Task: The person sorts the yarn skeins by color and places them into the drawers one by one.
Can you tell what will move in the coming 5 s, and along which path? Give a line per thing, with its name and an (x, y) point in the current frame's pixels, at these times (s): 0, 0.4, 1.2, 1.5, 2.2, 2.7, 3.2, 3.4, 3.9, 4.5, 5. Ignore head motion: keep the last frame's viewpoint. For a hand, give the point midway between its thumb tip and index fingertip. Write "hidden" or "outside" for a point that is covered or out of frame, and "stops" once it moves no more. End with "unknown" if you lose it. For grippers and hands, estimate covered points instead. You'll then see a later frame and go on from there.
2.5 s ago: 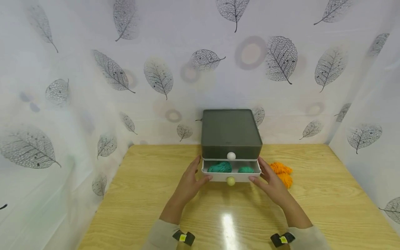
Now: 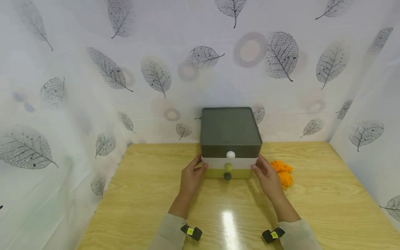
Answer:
left hand: (204, 159) (204, 159) (205, 159) (204, 158) (202, 151) (201, 145) (204, 144) stops
right hand: (254, 159) (254, 159) (254, 159) (254, 159) (254, 169) (243, 174) (233, 178) (231, 179) (227, 179) stops

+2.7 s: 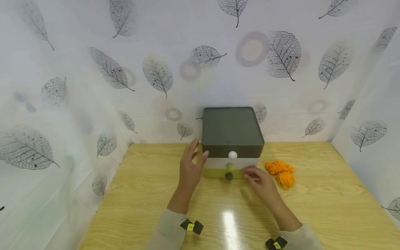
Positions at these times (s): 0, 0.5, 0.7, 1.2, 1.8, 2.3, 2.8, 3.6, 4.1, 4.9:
yellow-green drawer with dark knob: (229, 174) (229, 174) (229, 174) (229, 174) (229, 174) (229, 176) (229, 178) (230, 182) stops
right hand: (245, 175) (235, 178) (233, 179) (229, 179) (227, 179) (228, 180) (229, 184) (229, 194) (228, 198) (230, 199)

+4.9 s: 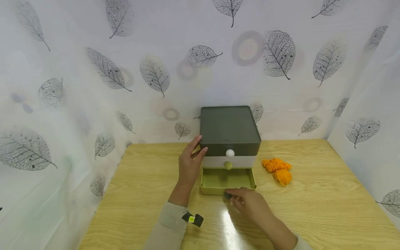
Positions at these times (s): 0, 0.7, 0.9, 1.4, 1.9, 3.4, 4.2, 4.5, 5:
small round orange yarn skein: (283, 177) (283, 177) (283, 177) (283, 177) (283, 177) (282, 180) (281, 179) (280, 178) (274, 176)
right hand: (228, 196) (240, 186) (245, 184) (256, 177) (269, 173) (277, 181) (276, 180) (275, 177) (270, 174)

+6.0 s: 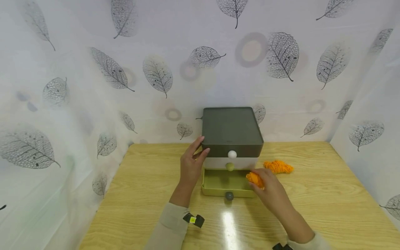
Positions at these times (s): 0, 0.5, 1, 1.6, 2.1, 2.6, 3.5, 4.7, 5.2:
small round orange yarn skein: (255, 179) (241, 181) (231, 181) (221, 182) (216, 181) (212, 184) stops
right hand: (250, 178) (237, 181) (227, 180) (217, 181) (211, 180) (210, 181) (210, 182) (226, 180) (242, 176)

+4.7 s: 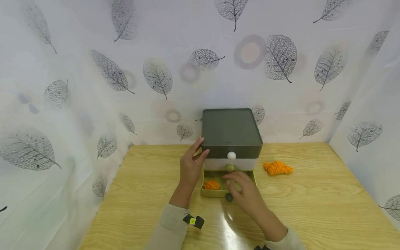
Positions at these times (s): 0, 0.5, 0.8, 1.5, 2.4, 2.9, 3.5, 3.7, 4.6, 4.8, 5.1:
long orange yarn skein: (277, 168) (277, 168) (277, 168) (277, 168) (276, 168) (276, 168) (276, 168) (276, 168) (273, 168) (272, 168) (269, 169)
right hand: (225, 181) (241, 177) (251, 175) (263, 173) (269, 168) (271, 169) (271, 170) (271, 171) (272, 168) (271, 169) (269, 170)

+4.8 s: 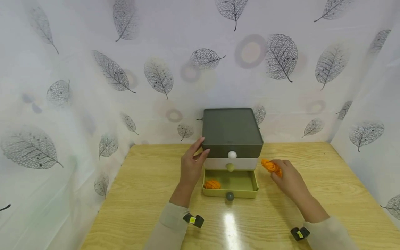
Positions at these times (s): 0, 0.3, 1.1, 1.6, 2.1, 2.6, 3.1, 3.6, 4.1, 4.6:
long orange yarn skein: (273, 167) (270, 169) (257, 174) (248, 177) (240, 181) (238, 182) stops
right hand: (272, 168) (269, 170) (256, 175) (247, 178) (240, 182) (237, 182) (236, 183) stops

